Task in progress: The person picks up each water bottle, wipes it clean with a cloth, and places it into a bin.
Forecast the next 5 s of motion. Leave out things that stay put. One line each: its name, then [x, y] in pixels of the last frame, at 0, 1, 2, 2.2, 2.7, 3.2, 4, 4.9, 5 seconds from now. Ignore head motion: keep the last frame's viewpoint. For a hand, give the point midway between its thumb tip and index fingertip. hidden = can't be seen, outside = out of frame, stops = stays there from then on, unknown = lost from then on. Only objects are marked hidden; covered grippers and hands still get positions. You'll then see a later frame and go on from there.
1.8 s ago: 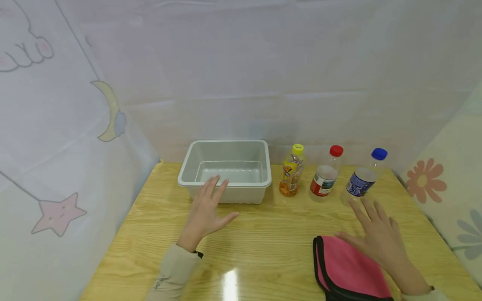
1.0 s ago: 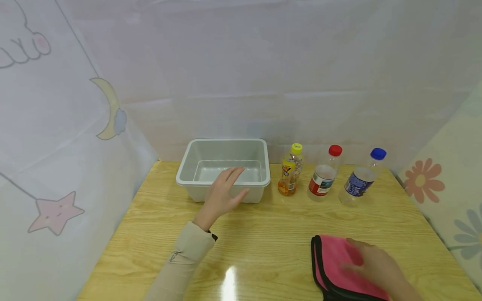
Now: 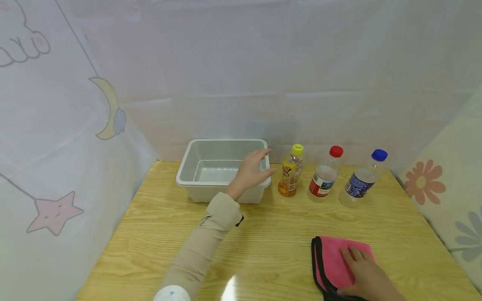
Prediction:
yellow-capped bottle: [291, 172] [292, 172] [291, 172] [290, 173] [290, 177] [293, 181] [289, 194] [271, 212] [270, 213]
pink cloth with black trim: [345, 268] [342, 265] [339, 267] [339, 268] [339, 268] [341, 263] [333, 243] [319, 232] [315, 232]
left hand: [279, 159] [300, 154] [303, 157] [302, 158] [300, 160] [303, 165] [299, 183] [278, 199] [277, 201]
right hand: [345, 273] [343, 267] [342, 270] [345, 269] [348, 262] [351, 252] [348, 237] [333, 223] [329, 222]

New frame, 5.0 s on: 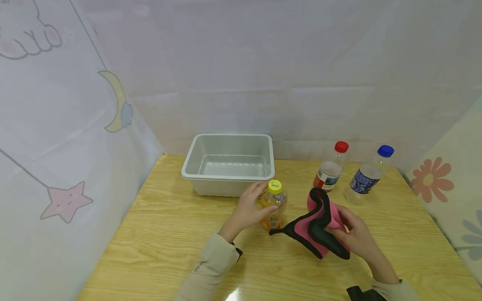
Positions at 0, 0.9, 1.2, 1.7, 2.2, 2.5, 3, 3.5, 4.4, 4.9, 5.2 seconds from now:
yellow-capped bottle: [273, 207] [272, 208] [272, 208] [274, 208] [274, 209] [273, 209] [269, 211] [267, 213] stops
pink cloth with black trim: [319, 227] [299, 219] [296, 220] [292, 225] [289, 232] [287, 232] [288, 243] [293, 239] [299, 227] [293, 227] [291, 229]
left hand: [281, 195] [279, 196] [279, 196] [279, 197] [279, 197] [279, 196] [280, 198] [278, 199] [275, 204] stops
right hand: [333, 218] [309, 207] [305, 207] [299, 211] [295, 217] [294, 217] [294, 226] [300, 222] [306, 215] [299, 214] [297, 219]

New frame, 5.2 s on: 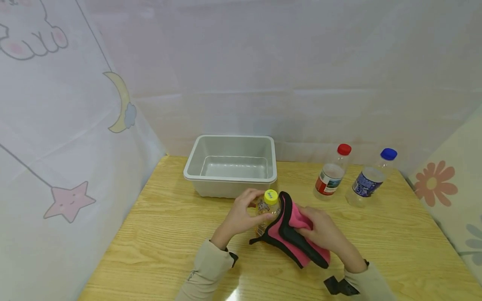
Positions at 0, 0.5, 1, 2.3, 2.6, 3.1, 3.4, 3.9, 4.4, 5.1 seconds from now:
pink cloth with black trim: [293, 231] [291, 236] [290, 245] [297, 236] [303, 232] [300, 227] [298, 226] [293, 226] [291, 233] [290, 247]
right hand: [300, 222] [298, 230] [295, 235] [303, 223] [309, 219] [307, 213] [304, 212] [297, 212] [294, 219] [292, 228]

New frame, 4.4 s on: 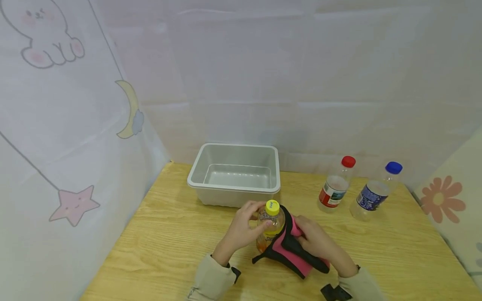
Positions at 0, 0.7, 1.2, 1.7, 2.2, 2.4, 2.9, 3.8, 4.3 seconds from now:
pink cloth with black trim: [294, 243] [292, 258] [302, 253] [310, 244] [302, 236] [297, 236] [294, 237] [291, 254] [296, 253]
right hand: [297, 230] [295, 238] [306, 236] [313, 227] [306, 219] [304, 218] [300, 220] [292, 234] [300, 233]

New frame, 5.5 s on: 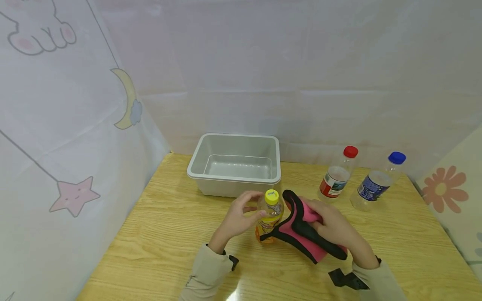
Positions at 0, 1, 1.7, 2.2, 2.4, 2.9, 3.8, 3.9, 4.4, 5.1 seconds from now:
pink cloth with black trim: [304, 227] [291, 230] [290, 243] [297, 235] [298, 232] [303, 228] [294, 229] [292, 230] [289, 240] [299, 244]
right hand: [310, 211] [297, 216] [293, 225] [302, 218] [305, 216] [309, 212] [299, 214] [299, 218] [293, 226] [305, 226]

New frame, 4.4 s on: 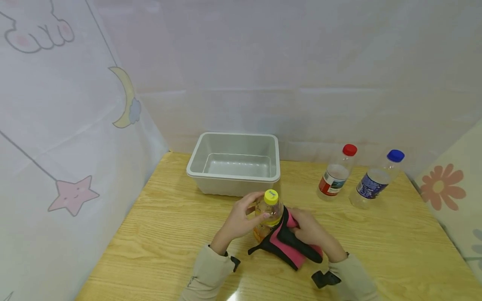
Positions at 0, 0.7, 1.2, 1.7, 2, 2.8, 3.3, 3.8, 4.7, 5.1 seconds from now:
yellow-capped bottle: [267, 217] [268, 218] [268, 218] [267, 218] [268, 218] [261, 216] [251, 213] [245, 208] [228, 175] [221, 151]
pink cloth with black trim: [289, 238] [299, 241] [330, 253] [329, 259] [326, 261] stops
left hand: [273, 205] [273, 205] [273, 205] [273, 205] [272, 204] [265, 203] [254, 200] [247, 195] [223, 160] [215, 132]
right hand: [293, 224] [304, 224] [335, 235] [331, 241] [324, 243] [321, 219] [301, 186] [289, 176] [280, 176] [279, 176]

